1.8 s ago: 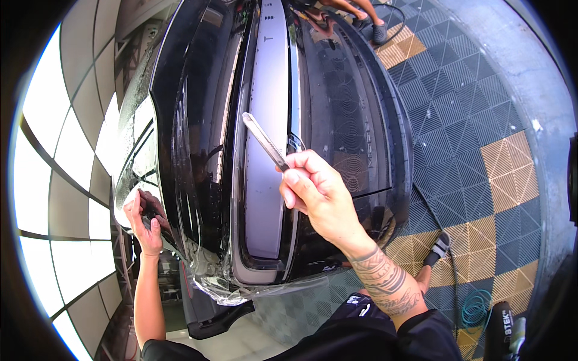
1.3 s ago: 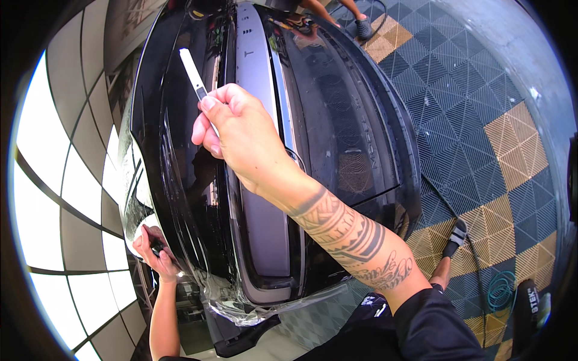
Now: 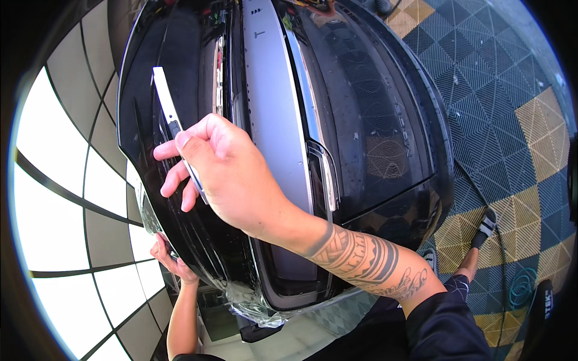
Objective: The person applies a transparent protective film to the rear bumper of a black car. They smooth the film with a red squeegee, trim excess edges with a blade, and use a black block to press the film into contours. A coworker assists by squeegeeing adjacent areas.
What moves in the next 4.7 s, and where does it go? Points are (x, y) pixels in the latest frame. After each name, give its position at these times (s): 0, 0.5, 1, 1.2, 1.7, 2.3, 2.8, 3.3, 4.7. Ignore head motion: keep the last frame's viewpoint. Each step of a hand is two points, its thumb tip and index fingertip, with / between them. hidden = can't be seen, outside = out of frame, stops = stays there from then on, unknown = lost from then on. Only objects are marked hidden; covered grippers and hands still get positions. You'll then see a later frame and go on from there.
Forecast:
slim silver utility knife: (177, 134) (181, 120) (214, 96) (269, 207) hidden hidden hidden hidden hidden
black rectangular squeegee block: (172, 253) (174, 251) (175, 250) (180, 248) (198, 240) (254, 216) (273, 169) (229, 156) (209, 145)
left hand: (182, 258)/(155, 233) (182, 258)/(155, 233) (181, 259)/(157, 233) (183, 260)/(163, 232) (204, 315)/(214, 300) (212, 182)/(204, 154) (207, 166)/(204, 156) (178, 154)/(180, 150) (176, 125)/(183, 116)
right hand: (180, 131)/(179, 148) (182, 109)/(177, 130) (229, 113)/(225, 139) (296, 226)/(292, 221) unknown

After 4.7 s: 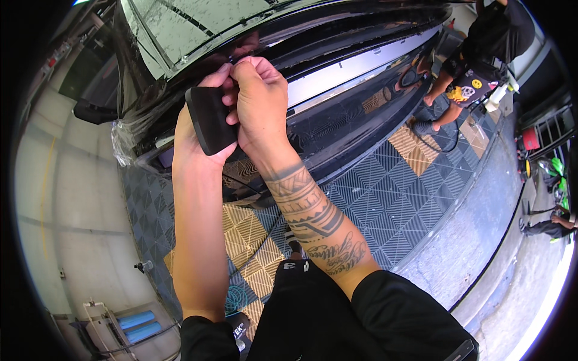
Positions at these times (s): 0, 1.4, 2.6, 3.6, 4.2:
black rectangular squeegee block: (211, 120) (258, 207) (276, 59) (252, 77) (238, 67)
left hand: (219, 68)/(228, 70) (240, 191)/(247, 185) (172, 74)/(200, 44) (161, 63)/(187, 35) (178, 69)/(188, 37)
right hand: (238, 63)/(232, 71) (252, 216)/(250, 175) (273, 58)/(275, 51) (252, 65)/(248, 58) (227, 71)/(233, 63)

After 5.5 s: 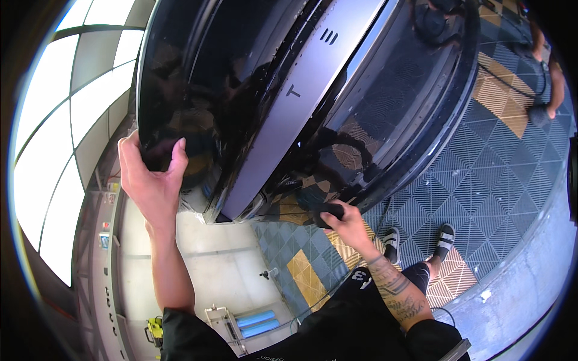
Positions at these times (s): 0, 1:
black rectangular squeegee block: (328, 215) (344, 223)
left hand: (176, 142)/(145, 130) (263, 256)/(231, 229)
right hand: (321, 213)/(320, 209) (346, 222)/(345, 212)

